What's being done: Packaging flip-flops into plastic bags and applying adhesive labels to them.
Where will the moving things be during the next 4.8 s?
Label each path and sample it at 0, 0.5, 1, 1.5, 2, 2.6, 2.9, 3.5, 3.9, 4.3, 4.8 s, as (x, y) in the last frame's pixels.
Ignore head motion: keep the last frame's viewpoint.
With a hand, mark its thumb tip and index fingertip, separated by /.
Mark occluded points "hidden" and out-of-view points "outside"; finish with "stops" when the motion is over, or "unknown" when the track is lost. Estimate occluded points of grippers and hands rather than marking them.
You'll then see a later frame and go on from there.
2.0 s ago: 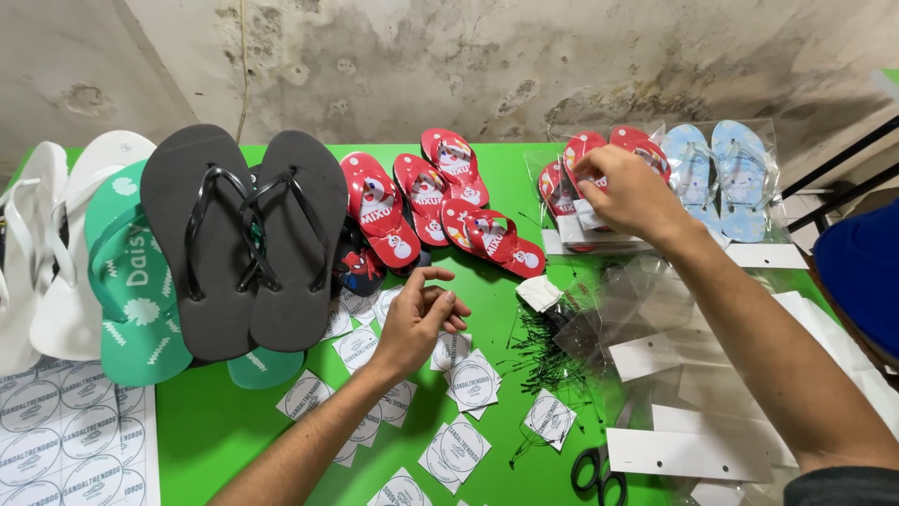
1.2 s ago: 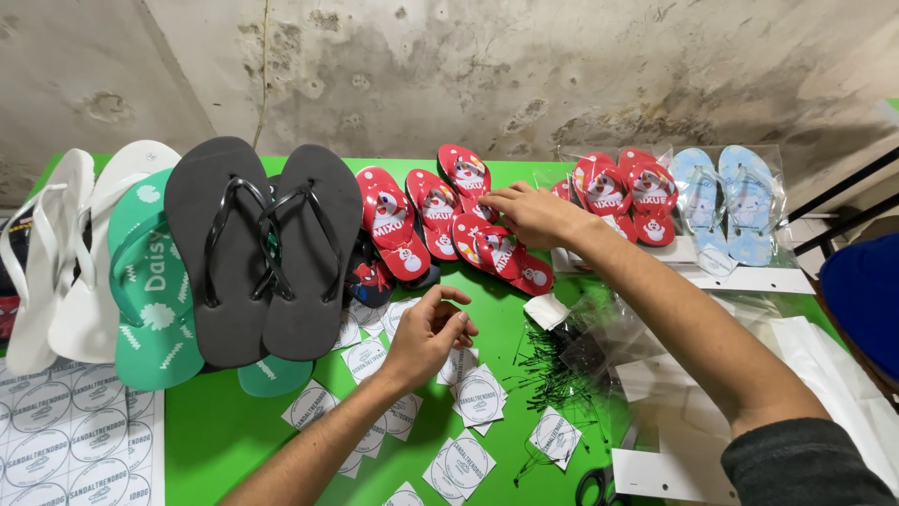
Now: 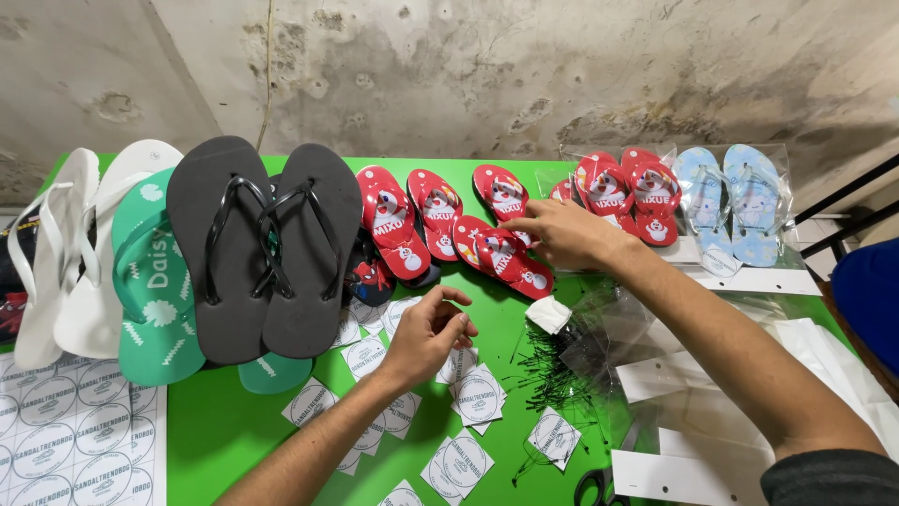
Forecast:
small red Mixue flip-flop: (501, 256) (499, 272) (501, 271) (496, 272) (469, 290) (473, 289) (469, 293) (474, 289) (444, 365) (437, 373) (436, 370)
small red Mixue flip-flop: (506, 202) (508, 214) (508, 214) (508, 214) (508, 214) (505, 217) (505, 220) (521, 279) (510, 347) (505, 361) (503, 348)
folded white wiping tissue: (548, 315) (548, 315) (548, 315) (548, 315) (548, 315) (548, 315) (548, 315) (548, 315) (548, 315) (548, 315) (552, 337)
left hand: (464, 317)/(470, 306) (465, 317)/(469, 304) (473, 329)/(478, 310) (466, 316)/(457, 289) (467, 315)/(434, 273) (467, 310)/(418, 262) (460, 310)/(419, 261) (449, 308)/(422, 247) (417, 362)/(412, 322) (415, 381)/(407, 337) (426, 389)/(426, 335)
right hand: (534, 245)/(507, 231) (509, 267)/(505, 249) (508, 257)/(509, 245) (511, 252)/(513, 242) (491, 261)/(485, 266) (504, 257)/(490, 243) (514, 251)/(498, 235) (549, 320)/(534, 285) (516, 407)/(505, 356) (498, 429)/(488, 368) (543, 335)/(543, 310)

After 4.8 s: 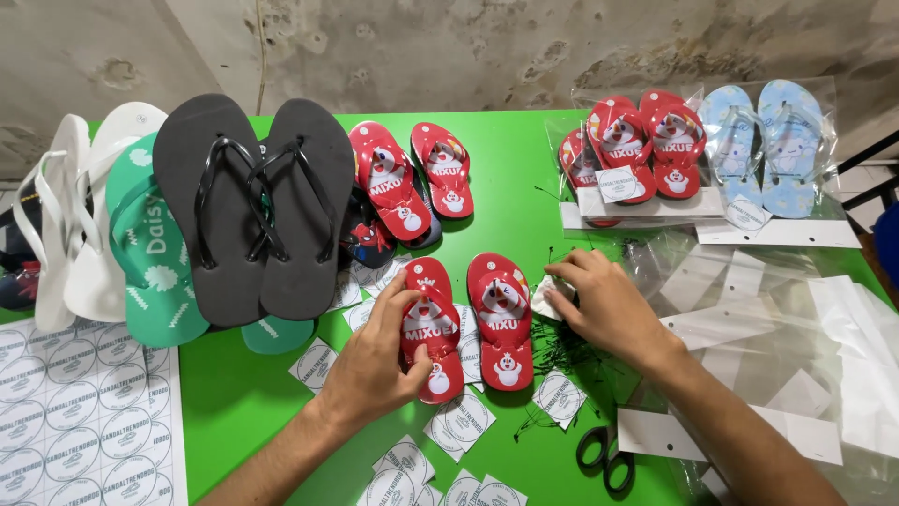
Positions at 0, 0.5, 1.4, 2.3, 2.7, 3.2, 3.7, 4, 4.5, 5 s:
small red Mixue flip-flop: (431, 330) (432, 328) (433, 324) (437, 331) (439, 328) (440, 327) (441, 324) (443, 325) (443, 324) (441, 315)
folded white wiping tissue: (549, 297) (540, 290) (431, 359) (439, 363) (433, 331) (433, 380) (429, 382) (432, 367) stops
left hand: (421, 349)/(420, 296) (438, 383)/(429, 291) (449, 413)/(430, 293) (450, 416)/(432, 298) (452, 417)/(427, 297) (448, 413)/(428, 296) (443, 410)/(430, 295) (447, 409)/(431, 298) (447, 407)/(434, 295) (453, 396)/(430, 293)
right hand: (544, 294)/(546, 269) (547, 290)/(542, 279) (430, 380)/(425, 356) (453, 372)/(430, 353) (453, 345)/(430, 319) (444, 379)/(432, 379) (440, 392)/(434, 389) (445, 383)/(436, 370) (446, 385)/(437, 374) (445, 377)/(432, 370)

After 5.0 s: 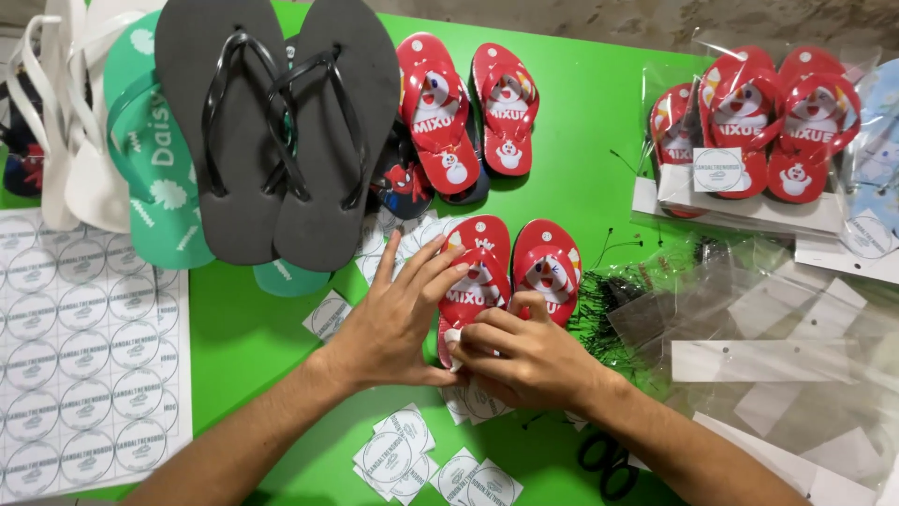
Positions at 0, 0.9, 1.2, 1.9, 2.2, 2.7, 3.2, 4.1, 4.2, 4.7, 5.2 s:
folded white wiping tissue: (455, 344) (455, 331) (457, 303) (454, 289) (458, 300) (468, 292) (464, 309) (515, 251) (514, 244) (499, 253) (500, 252)
left hand: (469, 376)/(466, 270) (466, 382)/(462, 273) (473, 385)/(463, 270) (468, 383)/(459, 260) (466, 374)/(458, 258) (464, 375)/(466, 258) (466, 372)/(466, 259) (464, 365)/(459, 255) (461, 363)/(457, 254) (447, 357)/(459, 254) (452, 361)/(459, 265)
right hand: (465, 362)/(453, 352) (458, 354)/(454, 331) (482, 338)/(458, 292) (471, 337)/(454, 289) (471, 331)/(465, 317) (481, 316)/(470, 292) (482, 327)/(467, 322) (532, 270)/(515, 256) (529, 264)/(517, 246) (512, 282)/(500, 267) (513, 280)/(504, 268)

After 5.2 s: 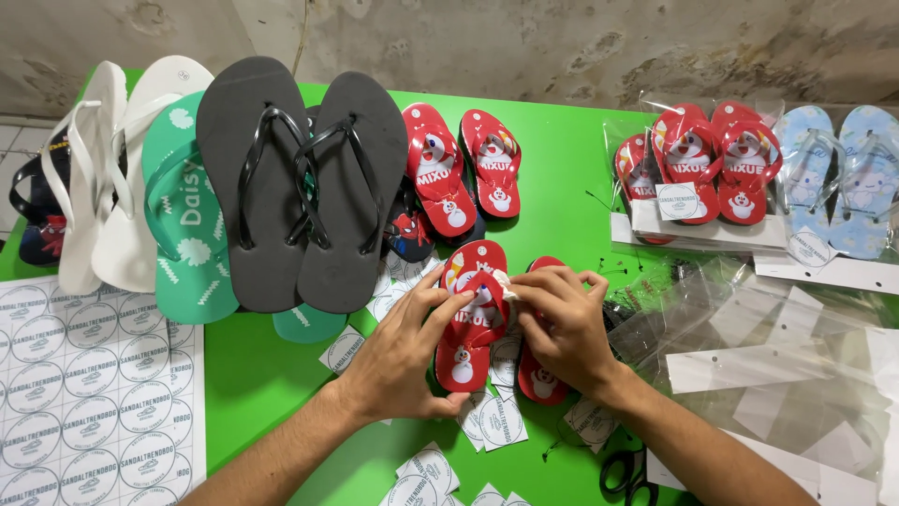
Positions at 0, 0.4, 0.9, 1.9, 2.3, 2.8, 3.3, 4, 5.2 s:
small red Mixue flip-flop: (471, 315) (474, 340) (473, 341) (474, 335) (471, 334) (471, 334) (476, 335) stops
folded white wiping tissue: (503, 284) (503, 286) (483, 290) (479, 283) (491, 267) (506, 273) (515, 281) (523, 276) (503, 301)
left hand: (469, 391)/(471, 294) (446, 414)/(487, 327) (445, 415)/(499, 340) (448, 409)/(485, 354) (443, 406)/(483, 353) (446, 406)/(478, 323) (457, 405)/(472, 324) (454, 404)/(481, 321) (457, 407)/(488, 303)
right hand: (517, 309)/(508, 297) (519, 299)/(501, 288) (498, 339)/(480, 297) (507, 353)/(479, 297) (497, 339)/(495, 276) (525, 319)/(507, 289) (513, 307)/(516, 297) (525, 286)/(524, 277) (515, 306)/(510, 306)

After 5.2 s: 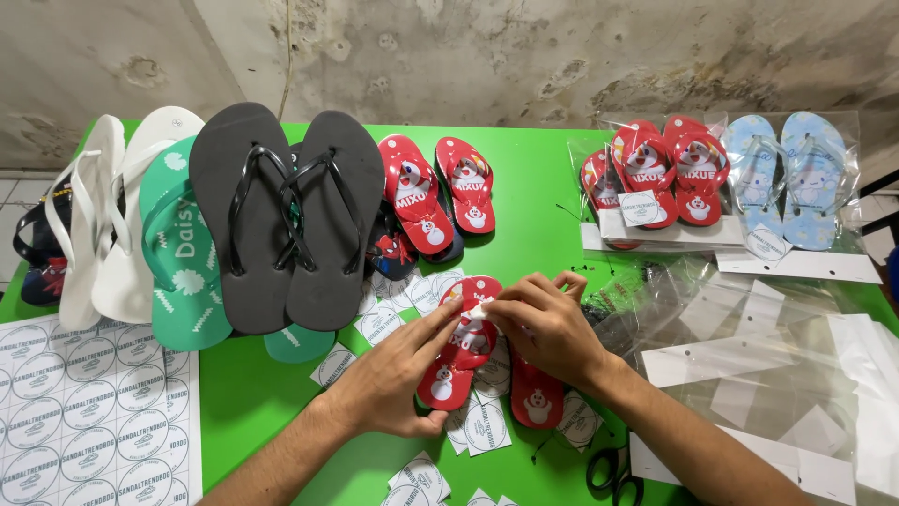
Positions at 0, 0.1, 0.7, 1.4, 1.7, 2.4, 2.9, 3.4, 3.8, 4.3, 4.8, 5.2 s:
folded white wiping tissue: (480, 308) (479, 314) (475, 346) (473, 328) (484, 320) (478, 366) (481, 300) (458, 338) (455, 330) (459, 320) (450, 364) (460, 382)
left hand: (444, 413)/(466, 310) (451, 413)/(462, 311) (443, 412)/(453, 309) (443, 411)/(456, 309) (448, 414)/(454, 313) (456, 408)/(466, 312) (450, 368)/(452, 311) (461, 375)/(456, 313) (454, 378)/(452, 308) (455, 374)/(454, 310) (442, 345)/(443, 322) (442, 344)/(443, 320)
right hand: (492, 312)/(487, 312) (490, 316)/(486, 318) (487, 350)/(477, 353) (488, 334)/(480, 330) (492, 326)/(486, 329) (486, 379)/(480, 377) (495, 314)/(486, 297) (477, 350)/(461, 343) (474, 340)/(453, 334) (484, 329)/(465, 317) (455, 368)/(447, 362) (469, 387)/(468, 384)

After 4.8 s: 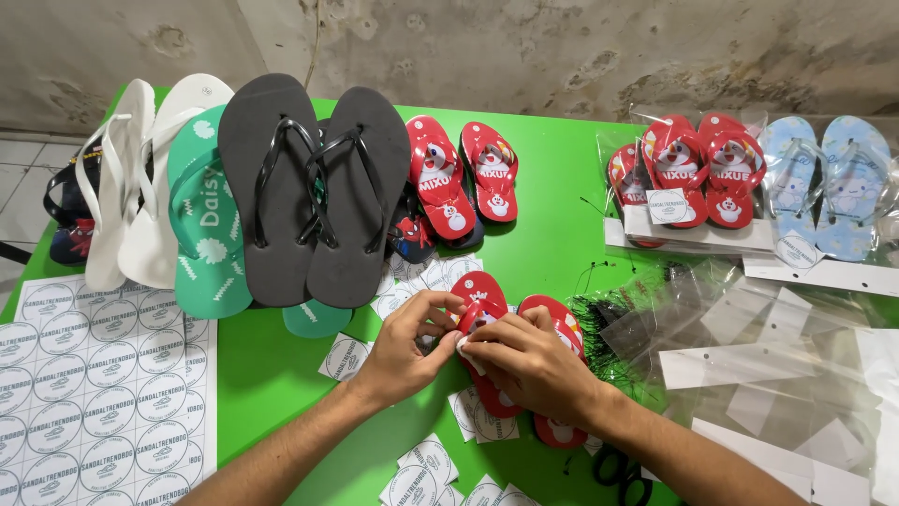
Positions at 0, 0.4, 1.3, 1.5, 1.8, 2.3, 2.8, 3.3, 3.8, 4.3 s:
small red Mixue flip-flop: (487, 344) (488, 344) (489, 343) (489, 345) (487, 343) (476, 329) (478, 334) (480, 337) (469, 339) (470, 342)
folded white wiping tissue: (468, 351) (476, 370) (464, 345) (472, 371) (500, 325) (495, 321) (498, 329) (480, 365) (507, 290) (505, 323)
left hand: (460, 331)/(462, 308) (459, 330)/(462, 307) (463, 333)/(465, 313) (462, 334)/(468, 314) (468, 336)/(467, 305) (468, 336)/(462, 309) (471, 339)/(462, 318) (465, 333)/(460, 318) (439, 325)/(457, 313) (446, 331)/(455, 324)
right hand: (472, 355)/(464, 349) (484, 376)/(483, 372) (482, 358)/(461, 346) (478, 378)/(474, 384) (525, 325)/(503, 330) (511, 326)/(501, 327) (498, 341)/(499, 340) (494, 367)/(497, 374) (521, 298)/(508, 296) (513, 329)/(492, 315)

